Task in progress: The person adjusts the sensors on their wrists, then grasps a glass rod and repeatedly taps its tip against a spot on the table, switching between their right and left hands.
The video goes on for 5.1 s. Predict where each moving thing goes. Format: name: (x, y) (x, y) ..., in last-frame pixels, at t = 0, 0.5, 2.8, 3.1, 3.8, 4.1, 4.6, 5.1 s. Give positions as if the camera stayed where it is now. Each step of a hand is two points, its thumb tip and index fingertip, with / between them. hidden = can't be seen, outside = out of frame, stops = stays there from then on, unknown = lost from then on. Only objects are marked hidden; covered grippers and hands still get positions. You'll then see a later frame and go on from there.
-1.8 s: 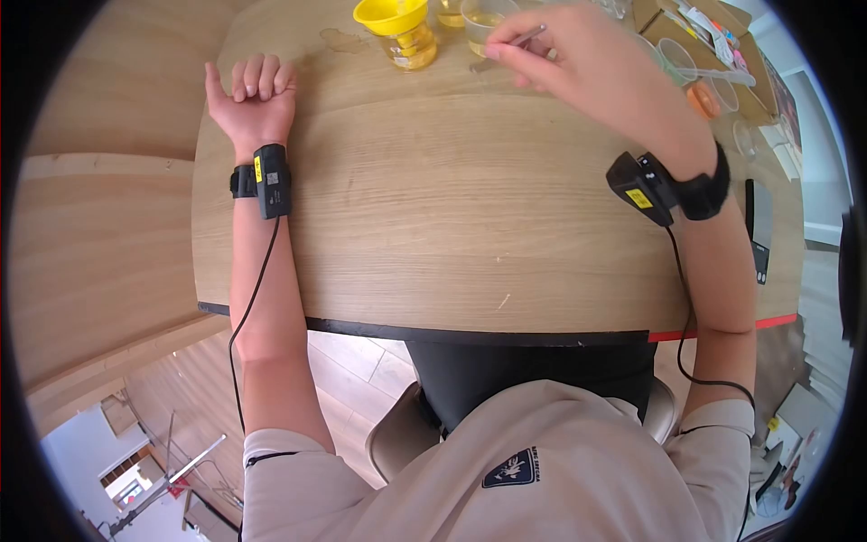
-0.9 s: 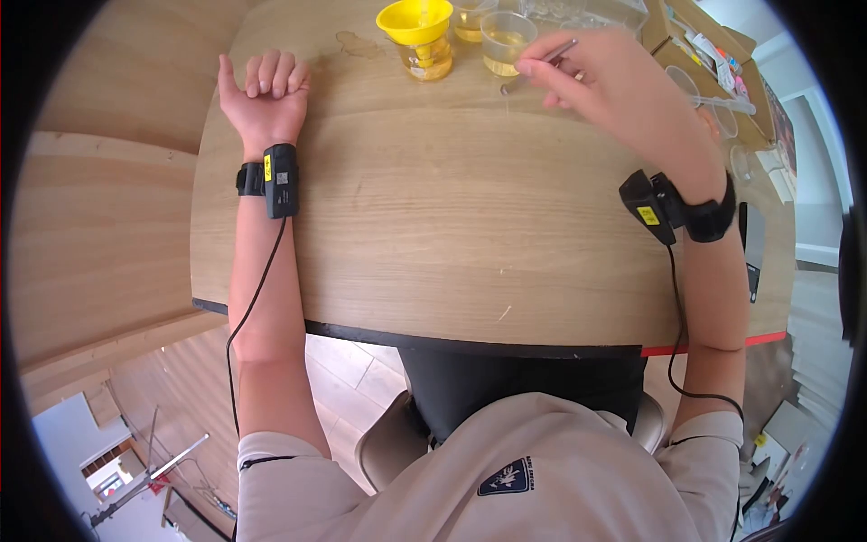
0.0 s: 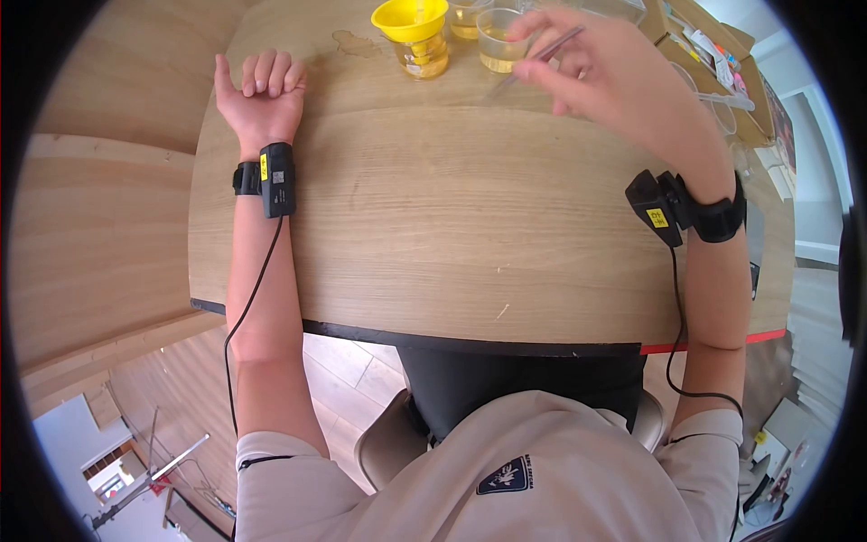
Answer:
thin stirring rod: (536, 61) (526, 73) (502, 94) (517, 85) (512, 98) (513, 99) (501, 88) (500, 93)
right hand: (525, 49)/(525, 48) (518, 77)/(516, 66) (508, 96)/(499, 78) (529, 85)/(533, 81) (516, 106)/(509, 97) (527, 105)/(521, 96) (518, 91)/(514, 84) (518, 99)/(510, 90)

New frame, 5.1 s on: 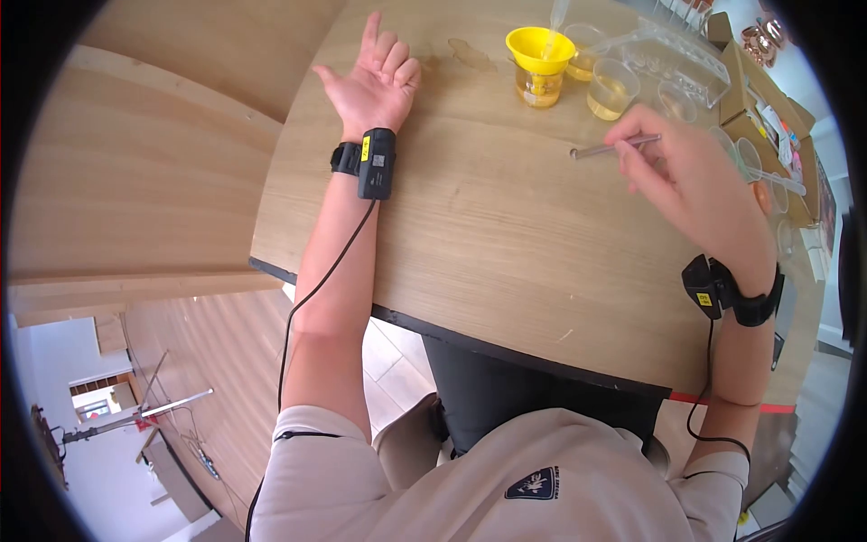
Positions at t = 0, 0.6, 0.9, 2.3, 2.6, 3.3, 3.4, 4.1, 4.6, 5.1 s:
thin stirring rod: (615, 145) (614, 147) (615, 150) (614, 162) (614, 146) (641, 134) stops
left hand: (310, 63)/(385, 10) (308, 62)/(383, 9) (304, 48)/outside (306, 53)/(401, 5) (299, 50)/outside unknown
right hand: (630, 155)/(623, 145) (629, 155)/(623, 147) (626, 162)/(624, 155) (621, 172)/(624, 161) (630, 165)/(634, 154) (634, 129)/(640, 149) (633, 129)/(638, 150) (624, 133)/(641, 148) (622, 133)/(637, 144) (622, 134)/(634, 144)

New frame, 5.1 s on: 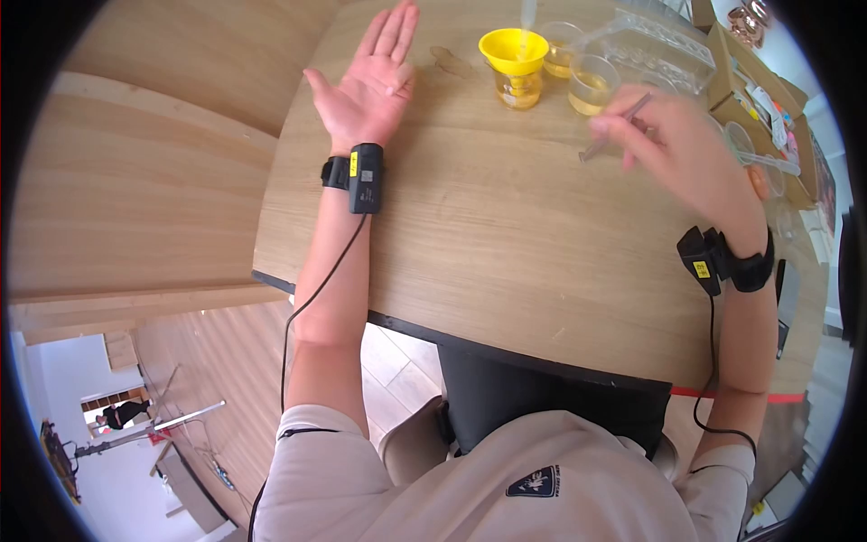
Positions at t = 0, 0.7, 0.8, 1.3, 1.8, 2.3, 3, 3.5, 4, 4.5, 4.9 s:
thin stirring rod: (615, 125) (643, 109) (639, 117) (620, 106) (600, 114) (643, 104) (600, 107) (607, 111) (599, 106) (592, 117) (594, 99)
right hand: (597, 127)/(613, 136) (625, 98)/(630, 103) (623, 114)/(628, 124) (622, 106)/(633, 100) (599, 109)/(603, 104) (631, 100)/(643, 105) (605, 115)/(603, 107) (609, 120)/(602, 99) (613, 99)/(609, 47) (603, 103)/(611, 63) (606, 91)/(613, 51)

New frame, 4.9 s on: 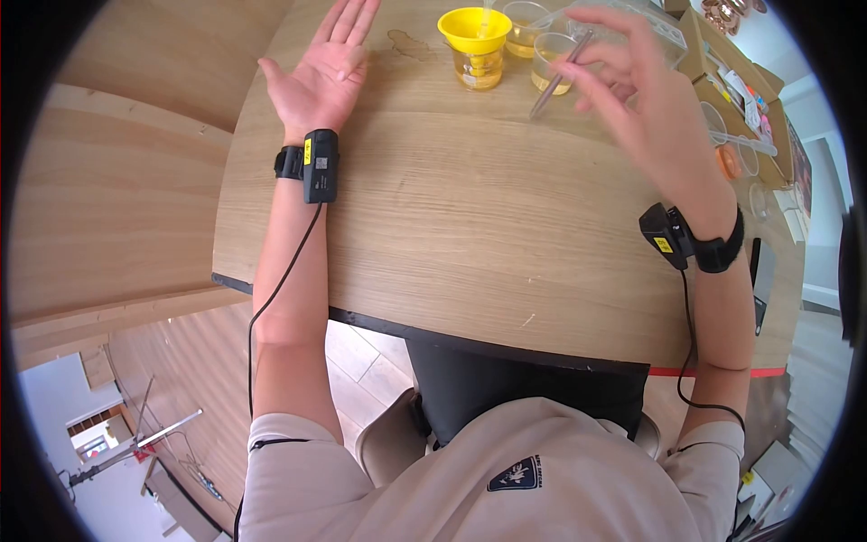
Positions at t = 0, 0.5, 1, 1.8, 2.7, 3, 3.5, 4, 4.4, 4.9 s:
thin stirring rod: (561, 75) (556, 82) (572, 72) (575, 87) (573, 89) (572, 89) (573, 90) (573, 89) (584, 90) (589, 95)
right hand: (574, 65)/(583, 26) (566, 84)/(579, 42) (583, 68)/(573, 14) (579, 82)/(573, 43) (577, 88)/(565, 46) (577, 87)/(566, 44) (575, 87)/(565, 44) (576, 90)/(566, 49) (585, 91)/(593, 60) (591, 92)/(605, 71)

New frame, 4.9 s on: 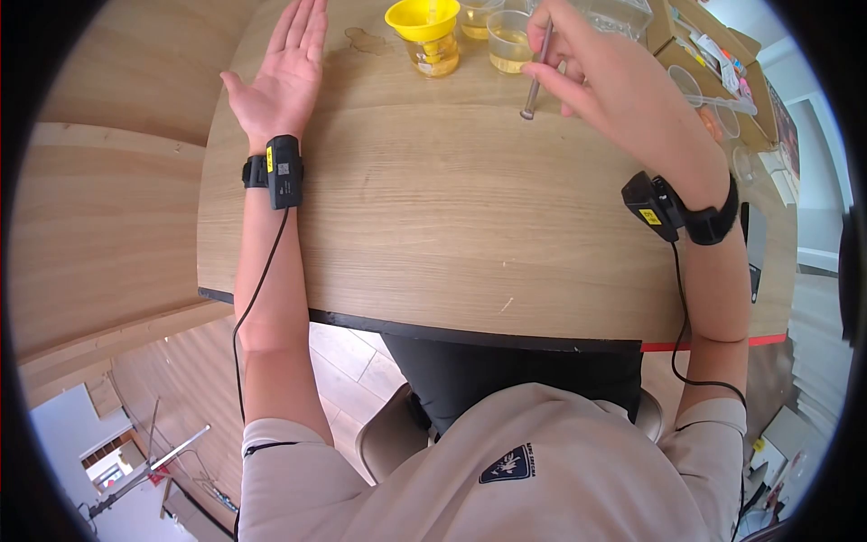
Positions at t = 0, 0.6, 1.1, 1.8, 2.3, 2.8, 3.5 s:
thin stirring rod: (539, 68) (530, 68) (531, 72) (534, 83) (533, 83) (534, 82) outside
right hand: (541, 65)/(554, 41) (530, 67)/(543, 56) (516, 80)/(555, 69) (518, 76)/(542, 63) (519, 83)/(558, 77) (518, 83)/(557, 78) outside

